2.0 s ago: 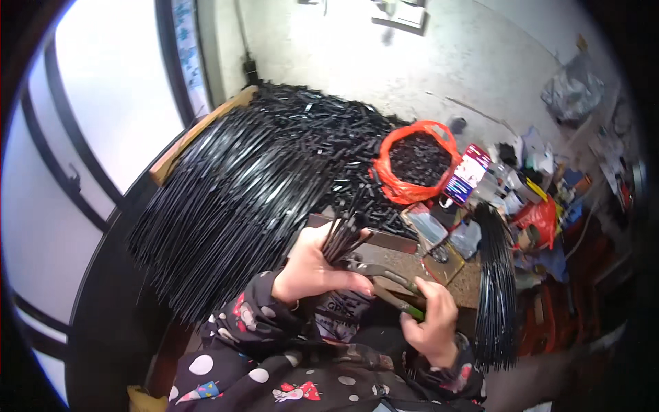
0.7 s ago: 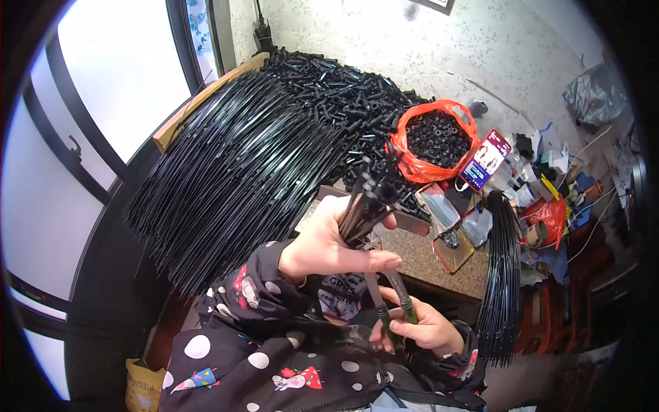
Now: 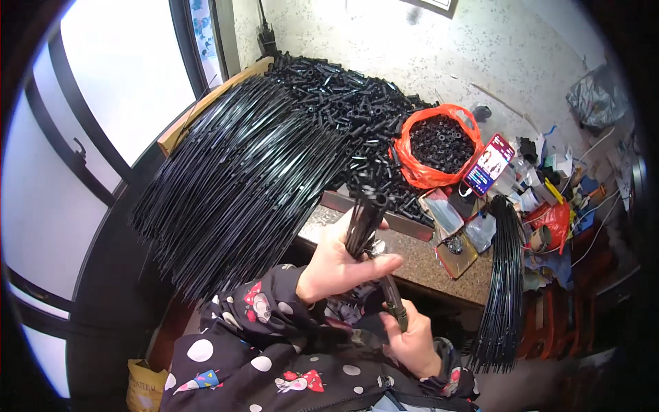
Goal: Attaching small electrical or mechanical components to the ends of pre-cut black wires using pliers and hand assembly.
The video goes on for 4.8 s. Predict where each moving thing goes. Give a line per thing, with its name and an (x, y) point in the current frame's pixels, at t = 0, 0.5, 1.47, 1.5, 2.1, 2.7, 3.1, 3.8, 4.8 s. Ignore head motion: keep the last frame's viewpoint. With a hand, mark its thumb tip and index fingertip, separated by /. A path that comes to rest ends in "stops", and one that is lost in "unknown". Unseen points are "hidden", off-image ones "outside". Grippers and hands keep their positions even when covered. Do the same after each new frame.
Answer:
green-handled pincer pliers: (392, 297) (396, 280) (379, 292) (379, 289) (403, 280) (382, 300) (389, 303) (447, 232) (474, 248)
bundle of black ribs with plastic runner: (360, 233) (315, 229) (349, 225) (350, 225) (354, 234) (364, 235) (373, 242) (360, 239) (395, 269)
left hand: (393, 260)/(384, 221) (347, 252)/(338, 241) (368, 235)/(370, 230) (367, 234)/(367, 232) (389, 280)/(376, 235) (397, 286)/(388, 246) (405, 270)/(392, 251) (394, 265)/(389, 234) (425, 294)/(422, 249)
right hand: (385, 314)/(388, 302) (399, 313)/(402, 290) (382, 322)/(381, 303) (385, 315)/(390, 286) (410, 307)/(419, 287) (384, 326)/(383, 306) (382, 337)/(370, 321) (452, 251)/(458, 241) (413, 279)/(422, 269)

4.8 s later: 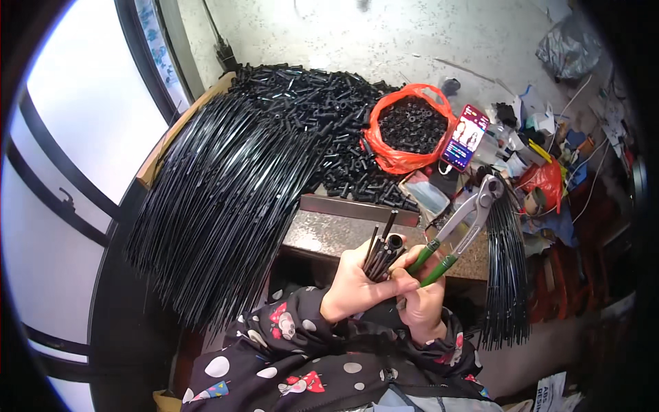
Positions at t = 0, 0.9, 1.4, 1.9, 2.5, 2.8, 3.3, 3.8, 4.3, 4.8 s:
green-handled pincer pliers: (457, 231) (459, 237) (454, 232) (430, 232) (384, 303) (388, 300) (379, 299) (419, 255) (425, 255) (425, 255)
bundle of black ribs with plastic runner: (378, 264) (372, 270) (369, 267) (332, 254) (334, 247) (340, 252) (330, 249) (305, 268) (391, 286) (385, 294)
left hand: (412, 285)/(403, 239) (405, 300)/(391, 239) (401, 295)/(387, 235) (367, 272)/(366, 231) (373, 265)/(359, 257) (372, 273)/(359, 255) (374, 263)/(352, 254) (336, 278)/(320, 274) (268, 247)/(292, 257) (366, 299)/(356, 297)
right hand: (397, 271)/(406, 260) (388, 281)/(402, 269) (386, 276)/(400, 262) (397, 280)/(398, 273) (390, 331)/(374, 322) (392, 321)/(386, 307) (377, 323)/(374, 292) (422, 272)/(434, 264) (514, 292)/(509, 245) (451, 278)/(442, 273)

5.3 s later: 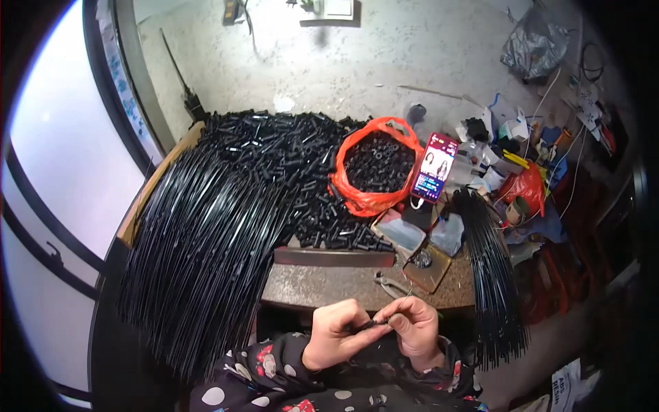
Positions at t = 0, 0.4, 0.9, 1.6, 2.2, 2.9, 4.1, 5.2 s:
green-handled pincer pliers: (396, 290) (396, 290) (396, 290) (396, 290) (396, 290) (396, 290) (396, 290) (367, 329)
bundle of black ribs with plastic runner: (366, 328) (393, 291) (400, 299) (337, 346) (339, 350) (369, 325) (345, 344) (301, 323)
black plastic notched ring cap: hidden hidden hidden (356, 312) (355, 319) (385, 302) (344, 322) hidden
left hand: (383, 327)/(361, 328) (368, 188)/(370, 179) (358, 174)/(356, 170) (339, 313)/(350, 301) (341, 319)/(351, 313) (361, 311)/(363, 302) (346, 327)/(355, 322) (289, 286)/(321, 274)
right hand: (393, 317)/(391, 312) (421, 259)/(418, 258) (428, 272)/(423, 269) (368, 325)/(368, 311) (364, 329)/(368, 316) (385, 313)/(383, 294) (362, 335)/(371, 323) (387, 366)/(394, 355)

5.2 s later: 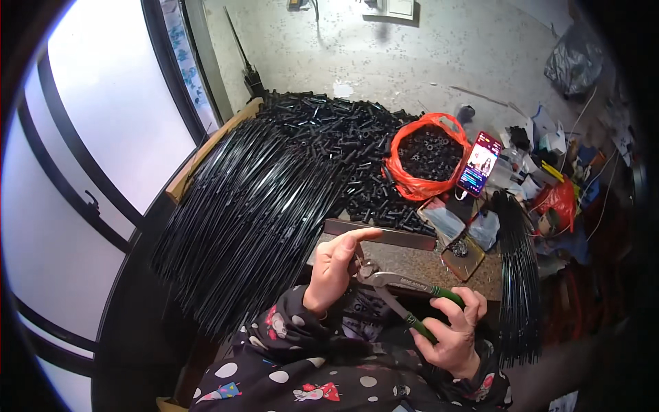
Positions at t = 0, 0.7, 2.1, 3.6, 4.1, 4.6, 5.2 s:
green-handled pincer pliers: (407, 297) (389, 297) (415, 294) (438, 246) (469, 233) (473, 259) (478, 276)
bundle of black ribs with plastic runner: (352, 276) (327, 275) (354, 279) (377, 275) (373, 288) (395, 301) (394, 300)
black plastic notched ring cap: hidden (323, 258) (355, 263) (376, 265) (374, 279) (399, 289) (399, 288)
left hand: (349, 236)/(376, 233) (351, 258)/(362, 245) (388, 304)/(384, 259) (405, 282)/(403, 254) (401, 294)/(401, 270) (429, 308)/(421, 261) (425, 303)/(408, 251)
right hand: (420, 335)/(429, 324) (403, 324)/(416, 299) (421, 314)/(430, 290) (459, 256)/(458, 251) (464, 251)/(472, 244) (418, 288)/(430, 277) (410, 289)/(428, 280)

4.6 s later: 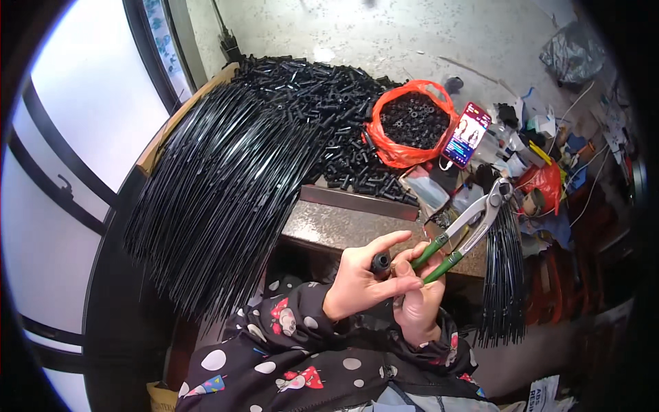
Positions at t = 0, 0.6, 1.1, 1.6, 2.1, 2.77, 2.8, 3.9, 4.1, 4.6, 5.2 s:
green-handled pincer pliers: (461, 233) (467, 251) (398, 266) (393, 289) (391, 285) (391, 246) (392, 245) (415, 250) stops
bundle of black ribs with plastic runner: (378, 276) (377, 274) (322, 239) (341, 256) (332, 251) (313, 265) (312, 265) (502, 250) (501, 246) hidden hidden
black plastic notched ring cap: (382, 263) (382, 262) (320, 224) (342, 243) (330, 237) (310, 256) (310, 256) hidden hidden hidden hidden
bunch of loose thin black ribs: hidden hidden hidden hidden hidden hidden hidden hidden (234, 219) (233, 192) (250, 74)
left hand: (414, 284)/(405, 232) (410, 279)/(391, 221) (361, 260)/(358, 198) (376, 252)/(369, 234) (374, 258)/(362, 227) (342, 259)/(352, 251) (339, 265)/(350, 254) (289, 225)/(288, 218) (239, 217)/(235, 215) (237, 213)/(226, 208) (258, 89)/(258, 104)
right hand: (403, 261)/(415, 250) (394, 262)/(413, 253) (397, 299)/(387, 291) (398, 324)/(379, 304) (386, 309)/(382, 275) (397, 261)/(410, 252) (397, 260)/(410, 251) (510, 265)/(515, 256) (511, 255)/(515, 248) (399, 263)/(399, 249) (408, 256)/(405, 245)

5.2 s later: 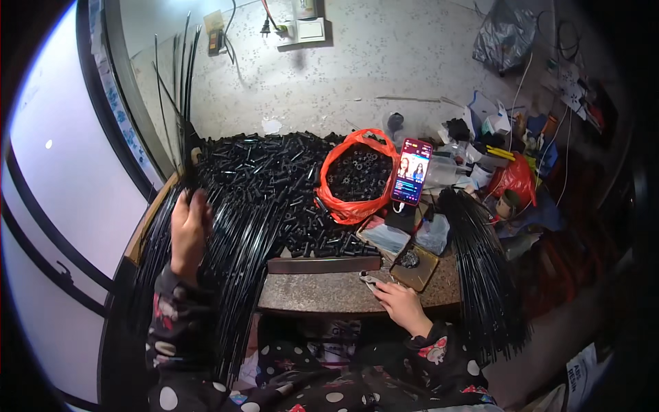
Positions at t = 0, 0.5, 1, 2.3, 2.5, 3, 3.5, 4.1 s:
bunch of loose thin black ribs: (189, 180) (286, 206) (296, 224) (312, 216) (324, 240) (324, 292) (337, 287) (325, 282)
left hand: (198, 192)/(202, 205) (300, 214)/(302, 221) (300, 247)/(318, 241) (322, 228)/(334, 222) (342, 270)/(353, 261) (341, 317)/(347, 307) (334, 329)/(349, 320) (337, 327)/(351, 314)
right hand: (382, 302)/(376, 292) (369, 312)/(364, 296) (332, 321)/(327, 315) (333, 324)/(337, 299) (361, 304)/(345, 299) (360, 220)/(352, 221) (362, 252)/(343, 265) (338, 264)/(331, 266)

